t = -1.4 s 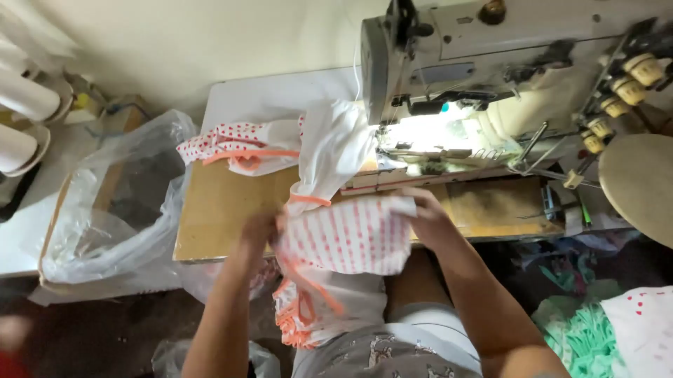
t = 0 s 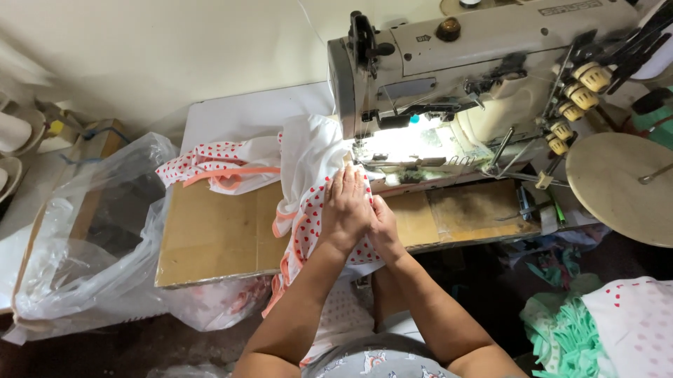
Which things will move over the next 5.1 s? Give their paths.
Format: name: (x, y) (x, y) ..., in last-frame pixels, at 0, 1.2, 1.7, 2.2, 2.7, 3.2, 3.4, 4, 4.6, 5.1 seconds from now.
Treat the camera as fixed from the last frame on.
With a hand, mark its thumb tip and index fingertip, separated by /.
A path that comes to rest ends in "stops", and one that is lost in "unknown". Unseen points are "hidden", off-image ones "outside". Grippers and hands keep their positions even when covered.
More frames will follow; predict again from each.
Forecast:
white heart-print garment with orange trim: (321, 220) (335, 213) (325, 200) (325, 201) (327, 203) (327, 197) (326, 195) (328, 194) (321, 183) (306, 177)
left hand: (364, 195)/(359, 172) (300, 227)/(312, 218) (340, 235)/(344, 231) (321, 242)/(324, 240) (308, 248)/(326, 238) (304, 222)/(323, 212) (299, 216)/(319, 208) (316, 233)/(324, 227) (289, 189)/(295, 184) (365, 193)/(365, 181)
right hand: (370, 197)/(366, 211) (367, 201)/(366, 209) (367, 193)/(365, 203) (371, 195)/(369, 203) (368, 189)/(366, 199) (368, 189)/(369, 199) (372, 187)/(372, 197) (372, 190)/(373, 201) stops

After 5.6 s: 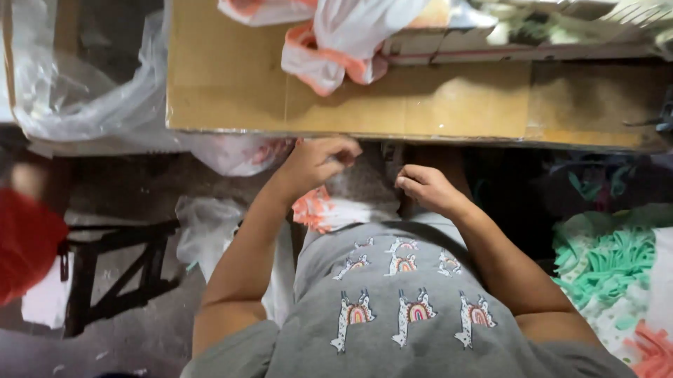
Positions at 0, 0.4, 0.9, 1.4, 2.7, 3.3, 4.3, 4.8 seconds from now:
white heart-print garment with orange trim: hidden (339, 175) (352, 162) (400, 100) (417, 89) (395, 60) (388, 63) (395, 63)
left hand: (344, 167)/(360, 154) (314, 177)/(320, 176) (299, 141)/(299, 145) (430, 33)/outside (454, 17)/outside (333, 33)/(338, 20) (345, 77)/(357, 64) (350, 108)/(368, 99)
right hand: (397, 181)/(396, 187) (355, 201)/(352, 192) (407, 169)/(399, 166) (440, 43)/(454, 2) (473, 39)/(462, 55) (448, 55)/(442, 73) (451, 44)/(445, 58) (456, 86)/(477, 61)

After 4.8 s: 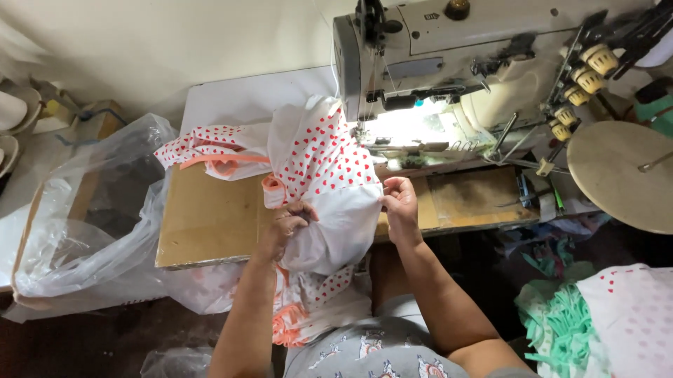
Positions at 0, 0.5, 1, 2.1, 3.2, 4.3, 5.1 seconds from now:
left hand: (306, 225)/(318, 217) (313, 228)/(321, 222) (319, 208)/(321, 170) (322, 215)/(334, 190) (352, 127)/(348, 113) (349, 122)/(344, 107) (347, 120)/(346, 113)
right hand: (379, 199)/(387, 182) (374, 193)/(371, 201) (378, 189)/(376, 180) (377, 179)/(377, 188) stops

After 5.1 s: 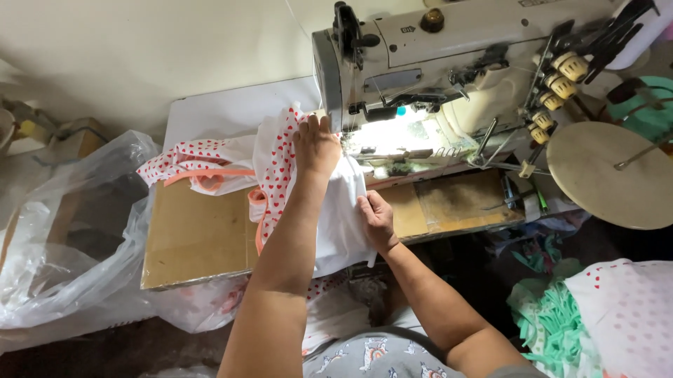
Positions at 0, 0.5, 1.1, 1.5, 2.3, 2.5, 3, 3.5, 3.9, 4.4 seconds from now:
white heart-print garment with orange trim: (326, 205) (323, 204) (323, 203) (327, 199) (322, 201) (319, 199) (320, 201) (317, 197) (300, 182) (284, 171)
left hand: (328, 133)/(326, 126) (328, 139)/(322, 129) (324, 140)/(322, 131) (329, 136)/(328, 125) (334, 170)/(328, 148) (306, 243)/(317, 222) (301, 258)/(318, 242) (295, 234)/(310, 221) (328, 193)/(332, 181) (317, 169)/(323, 161)
right hand: (361, 195)/(358, 204) (630, 56)/(625, 38) (540, 70)/(533, 67) (367, 179)/(369, 178) (369, 203)/(363, 196) (370, 209)/(368, 192) (369, 196)/(362, 200) (360, 195)/(359, 203) (357, 183)/(358, 196) (354, 202)/(351, 208)

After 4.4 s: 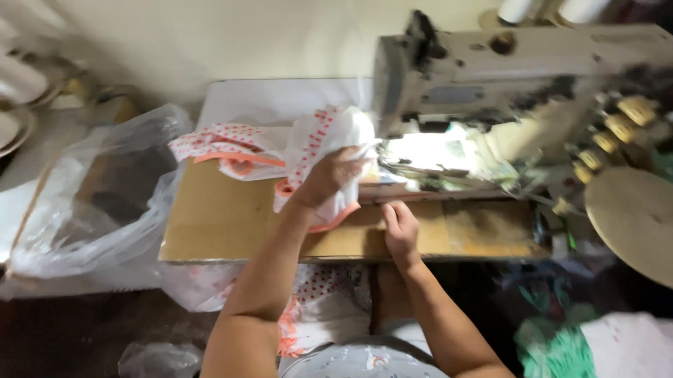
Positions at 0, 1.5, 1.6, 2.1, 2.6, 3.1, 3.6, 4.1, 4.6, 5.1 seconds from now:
white heart-print garment with orange trim: (321, 163) (252, 150) (263, 159) stops
white heart-print garment with orange trim: hidden hidden hidden (305, 292) (321, 298) (347, 229) (360, 231) stops
left hand: (356, 166)/(363, 159) (177, 245)/(177, 229) (219, 291)/(226, 270) (299, 302)/(297, 292) (281, 269)/(288, 265) (348, 180)/(357, 157) (368, 183)/(377, 168) (375, 185)/(378, 168) (374, 186)/(384, 174) (367, 184)/(380, 181)
right hand: (387, 204)/(382, 210) (272, 197)/(273, 176) (280, 237)/(278, 223) (322, 291)/(312, 272) (350, 308)/(352, 306) (376, 184)/(374, 183) (384, 196)/(386, 189) (388, 199)/(394, 175) (384, 190)/(382, 198) (394, 196)/(394, 190)

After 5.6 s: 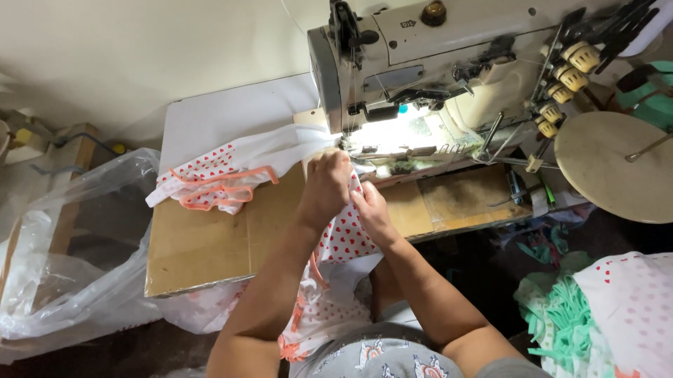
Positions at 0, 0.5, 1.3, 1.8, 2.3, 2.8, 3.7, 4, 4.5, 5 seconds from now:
white heart-print garment with orange trim: (343, 231) (341, 231) (324, 209) (321, 194) (323, 199) (322, 212) (322, 200) stops
left hand: (348, 177)/(347, 177) (359, 184)/(348, 159) (282, 208)/(292, 200) (305, 212)/(309, 191) (318, 238)/(320, 231) (295, 264)/(311, 250) (304, 249)/(311, 240) (303, 239)/(310, 232) (301, 235)/(308, 227) (302, 176)/(306, 174)
right hand: (354, 191)/(356, 201) (363, 180)/(356, 190) (357, 188)/(356, 200) (360, 184)/(360, 198) (360, 185)/(357, 196) (364, 195)/(362, 196) (361, 191)/(360, 200) (359, 184)/(359, 195) stops

